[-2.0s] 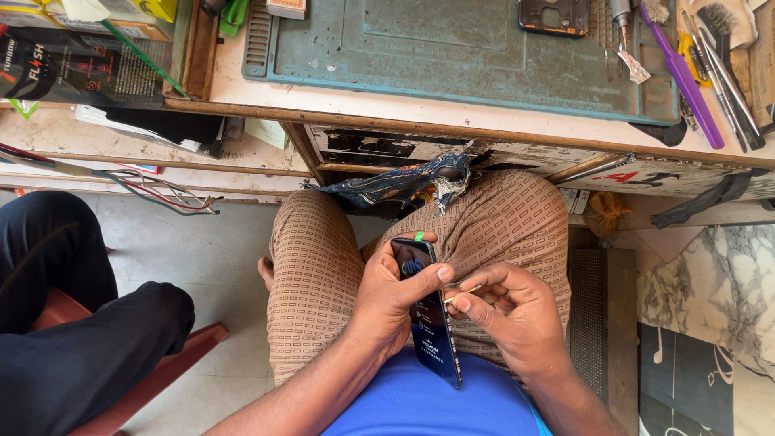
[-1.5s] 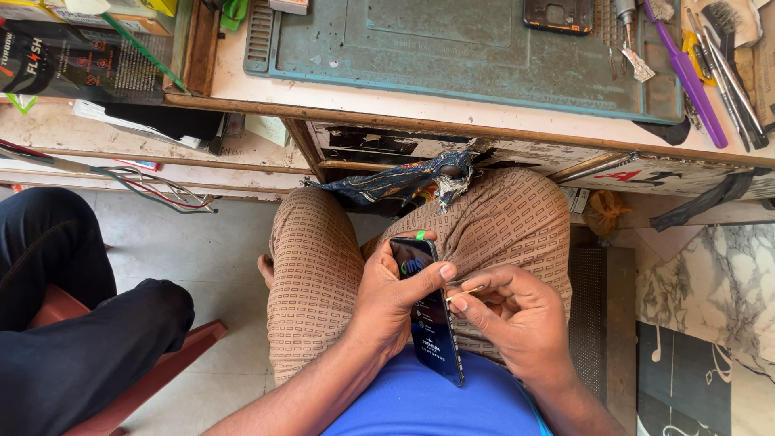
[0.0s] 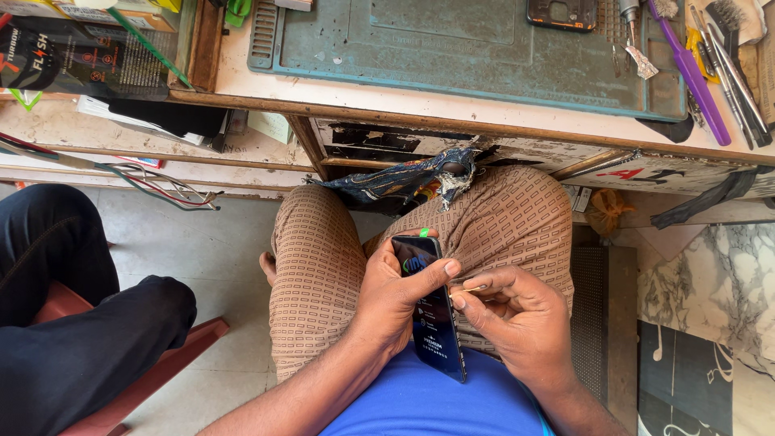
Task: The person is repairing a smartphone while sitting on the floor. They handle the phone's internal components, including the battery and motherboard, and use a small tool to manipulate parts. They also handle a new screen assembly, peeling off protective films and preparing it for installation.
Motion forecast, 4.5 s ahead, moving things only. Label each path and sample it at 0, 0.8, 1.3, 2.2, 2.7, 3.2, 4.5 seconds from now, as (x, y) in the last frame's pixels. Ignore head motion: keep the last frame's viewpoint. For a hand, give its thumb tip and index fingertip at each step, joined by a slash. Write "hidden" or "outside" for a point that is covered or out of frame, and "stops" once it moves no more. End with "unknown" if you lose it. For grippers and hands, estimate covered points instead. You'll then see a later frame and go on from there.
opened smartphone body with battery and motherboard: (442, 312) (441, 313) (441, 313) (437, 308) (429, 302) (419, 274) (453, 243)
new phone screen assembly with flex cable: (429, 309) (429, 309) (429, 310) (429, 307) (422, 301) (416, 274) (452, 243)
small wooden matchstick: (469, 288) (469, 288) (469, 289) (500, 266) hidden hidden hidden
left hand: (450, 263)/(432, 236) (450, 264)/(433, 237) (450, 265)/(433, 237) (443, 264)/(428, 232) (432, 255)/(420, 232) (429, 229)/(412, 205) (441, 210)/(449, 172)
right hand: (464, 302)/(467, 285) (464, 304)/(467, 285) (464, 302)/(467, 285) (502, 275)/(499, 254) (367, 98)/(358, 39) (457, 173)/(434, 162) (477, 280)/(461, 252)

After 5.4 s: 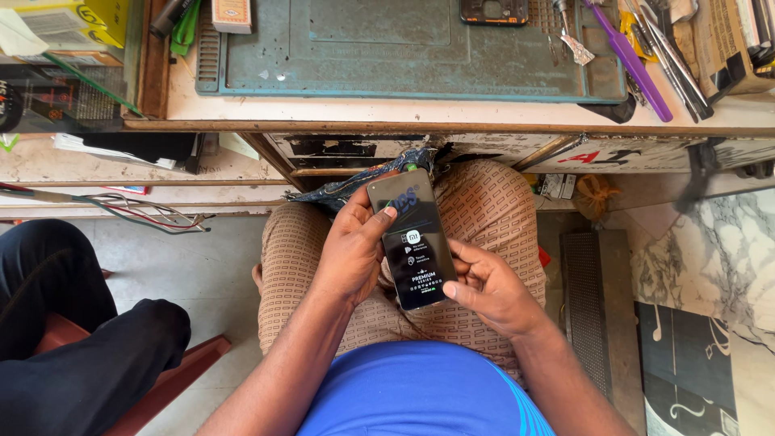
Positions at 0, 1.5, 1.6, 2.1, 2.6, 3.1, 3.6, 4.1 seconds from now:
opened smartphone body with battery and motherboard: (413, 240) (431, 248) (429, 245) (396, 230) (383, 237) (393, 231) (391, 231) (407, 241)
new phone screen assembly with flex cable: (413, 240) (431, 248) (429, 245) (391, 233) (379, 240) (390, 234) (388, 235) (402, 243)
left hand: (393, 209)/(399, 175) (405, 214)/(415, 170) (400, 208)/(416, 169) (335, 193)/(383, 178) (328, 216)/(371, 201) (309, 187)/(353, 190) (313, 195)/(368, 198) (321, 191)/(377, 166)
right hand: (447, 289)/(428, 240) (454, 286)/(447, 229) (448, 284)/(448, 230) (436, 281)/(431, 231) (432, 289)/(417, 232) (422, 277)/(428, 234) (427, 270)/(430, 235) (441, 278)/(441, 246)

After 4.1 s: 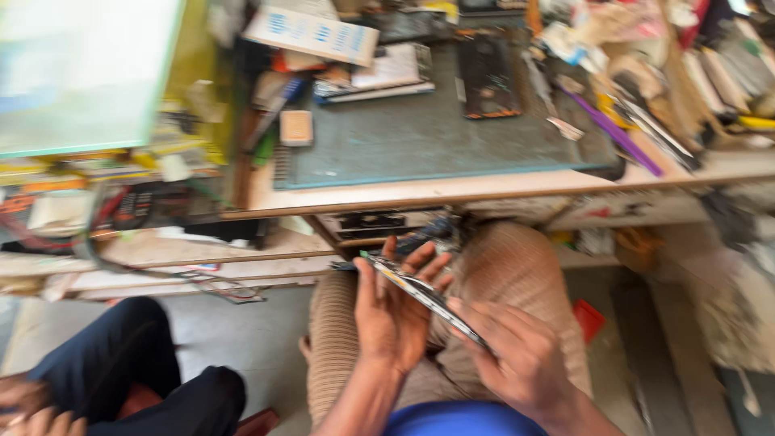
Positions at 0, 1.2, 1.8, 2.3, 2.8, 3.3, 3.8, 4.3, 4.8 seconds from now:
left hand: (352, 262)/(398, 237) (360, 264)/(404, 224) (363, 275)/(420, 232) (394, 312)/(438, 250) (398, 313)/(439, 254) (397, 312)/(435, 251) (410, 310)/(441, 255) (412, 307)/(443, 254) (393, 299)/(434, 245)
right hand: (459, 331)/(454, 301) (496, 321)/(489, 288) (482, 320)/(479, 301) (434, 319)/(437, 311) (437, 322)/(439, 313) (434, 329)/(438, 319) (437, 326)/(445, 319) (438, 321)/(446, 317) (442, 342)/(449, 311)

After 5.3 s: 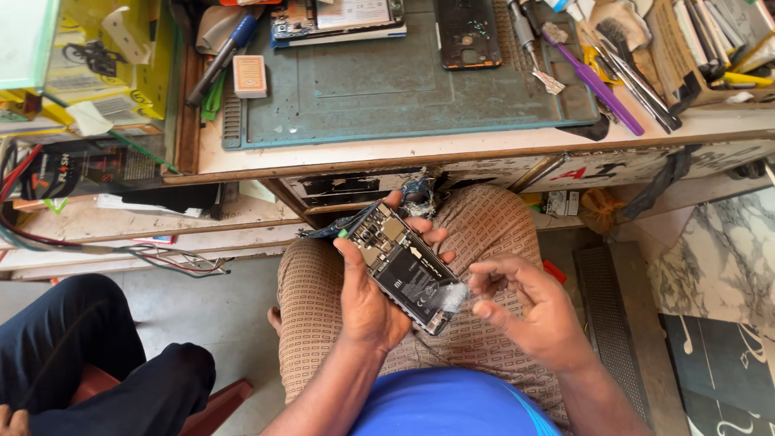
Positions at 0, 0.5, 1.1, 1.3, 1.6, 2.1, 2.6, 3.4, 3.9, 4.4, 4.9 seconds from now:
opened smartphone body with battery and motherboard: (403, 269) (410, 260) (463, 244) (483, 230) (469, 254) (458, 270) (459, 281) (447, 340) (449, 348) (453, 349) (443, 337)
new phone screen assembly with flex cable: hidden hidden hidden hidden hidden hidden hidden (451, 341) (463, 352) (480, 347) (488, 349)
left hand: (336, 239)/(397, 193) (354, 230)/(421, 186) (446, 220)/(458, 187) (485, 253)/(450, 188) (499, 270)/(442, 184) (495, 287)/(435, 208) (487, 301)/(443, 222) (461, 352)/(472, 306) (463, 365)/(475, 313) (471, 367)/(454, 298) (468, 342)/(433, 275)
right hand: (475, 311)/(472, 271) (464, 283)/(453, 262) (480, 287)/(479, 263) (495, 273)/(505, 246) (480, 290)/(489, 255) (482, 328)/(459, 257) (474, 334)/(454, 264) (481, 281)/(470, 274) (489, 283)/(484, 278) (499, 347)/(475, 267) (503, 343)/(487, 268)

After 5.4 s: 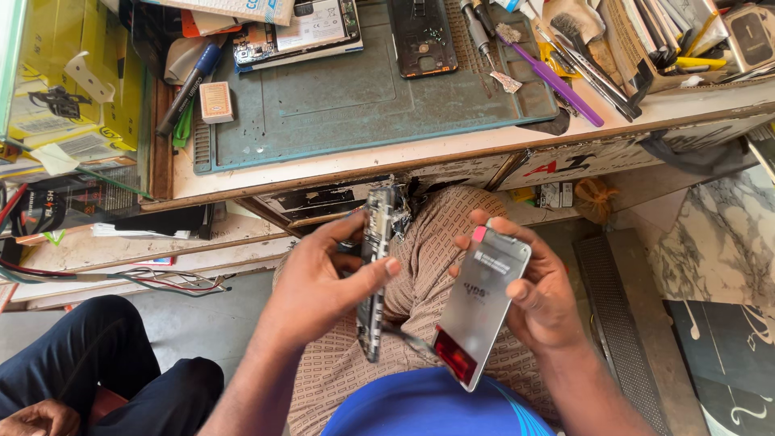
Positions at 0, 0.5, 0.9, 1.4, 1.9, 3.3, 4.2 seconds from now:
opened smartphone body with battery and motherboard: (375, 274) (363, 238) (350, 225) (267, 52) outside (358, 104) (340, 104)
new phone screen assembly with flex cable: (481, 306) (477, 265) (502, 243) (511, 261) (515, 263) (518, 269) (490, 280)
red protective film: (454, 356) (436, 310) (453, 284) (472, 310) (483, 309) (490, 315) (453, 331)
left hand: (393, 269)/(359, 218) (385, 236)/(353, 182) (376, 223)/(340, 161) (296, 48)/(254, 31) (282, 14)/outside (355, 142)/(372, 77) (469, 286)/(476, 299)
right hand: (515, 289)/(495, 226) (516, 251)/(511, 188) (546, 241)/(551, 166) (575, 243)/(543, 167) (581, 238)/(541, 176) (586, 243)/(542, 189) (544, 272)/(513, 202)

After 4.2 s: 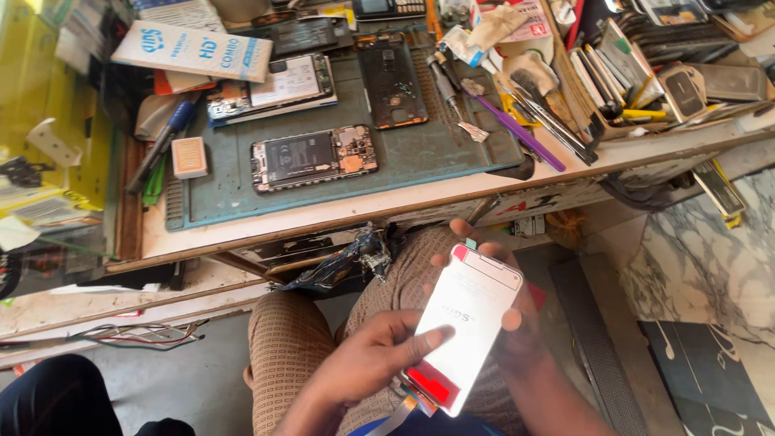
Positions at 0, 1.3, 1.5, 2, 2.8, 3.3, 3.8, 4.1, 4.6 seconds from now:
new phone screen assembly with flex cable: (464, 327) (410, 291) (432, 280) (478, 283) (481, 293) (517, 260) (498, 275) (458, 317) (439, 332)
red protective film: (431, 383) (419, 352) (425, 345) (434, 340) (417, 345) (446, 393) (358, 416) stops
left hand: (444, 334)/(453, 344) (406, 305)/(420, 305) (410, 316)/(424, 307) (429, 341)/(439, 335) (409, 319)/(402, 313) (434, 432)/(436, 414) (355, 342)/(338, 342) (393, 313)/(411, 281) (429, 307)/(449, 301)
right hand: (513, 319)/(480, 248) (450, 326)/(446, 298) (458, 320)/(455, 296) (472, 313)/(470, 295) (465, 318)/(463, 307) (498, 284)/(498, 271) (486, 301)/(483, 292) (465, 335)/(453, 319) (463, 323)/(470, 311)

